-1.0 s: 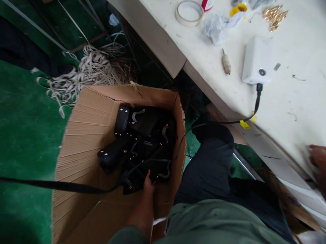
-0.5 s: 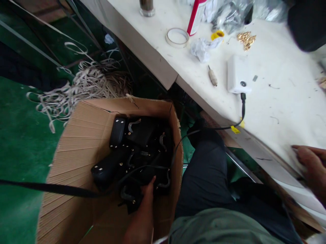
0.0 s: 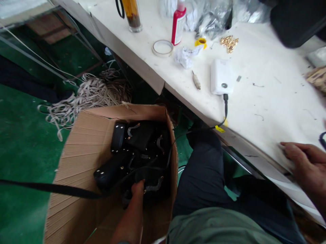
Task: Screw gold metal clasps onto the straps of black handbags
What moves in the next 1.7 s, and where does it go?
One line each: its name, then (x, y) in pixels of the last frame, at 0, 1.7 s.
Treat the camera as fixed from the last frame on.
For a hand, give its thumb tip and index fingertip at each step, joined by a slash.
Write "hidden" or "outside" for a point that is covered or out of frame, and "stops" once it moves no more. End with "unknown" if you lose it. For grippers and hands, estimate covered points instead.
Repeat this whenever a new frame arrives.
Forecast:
black handbag with wrapped handle: (144, 187) (117, 139)
left hand: (146, 179)/(143, 179) (131, 151)/(135, 141)
right hand: (288, 149)/(285, 148) (310, 152)/(290, 154)

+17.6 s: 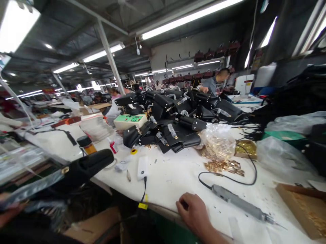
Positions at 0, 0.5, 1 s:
black handbag with wrapped handle: hidden (145, 113) (153, 124)

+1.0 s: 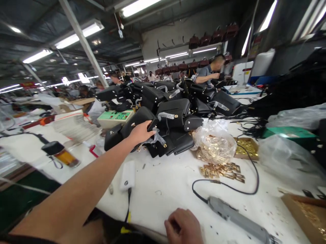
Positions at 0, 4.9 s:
right hand: (171, 221)/(172, 227) (176, 243)/outside

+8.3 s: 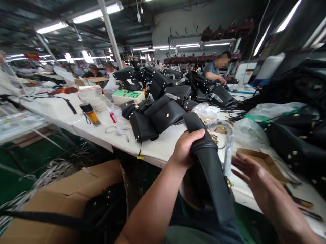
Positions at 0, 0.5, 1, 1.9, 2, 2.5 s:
black handbag with tan lining: (208, 169) (186, 155) (188, 177) (190, 182) (189, 180) (195, 177)
left hand: (201, 129)/(204, 137) (180, 132)/(185, 137) (176, 155)/(175, 143) (191, 158)/(188, 163) (191, 159)/(188, 164) (188, 159)/(187, 163)
right hand: (251, 167)/(237, 156) (197, 169)/(206, 151) (205, 167)/(200, 168) (194, 157)/(190, 153) (194, 158)/(189, 155) (227, 174)/(227, 180)

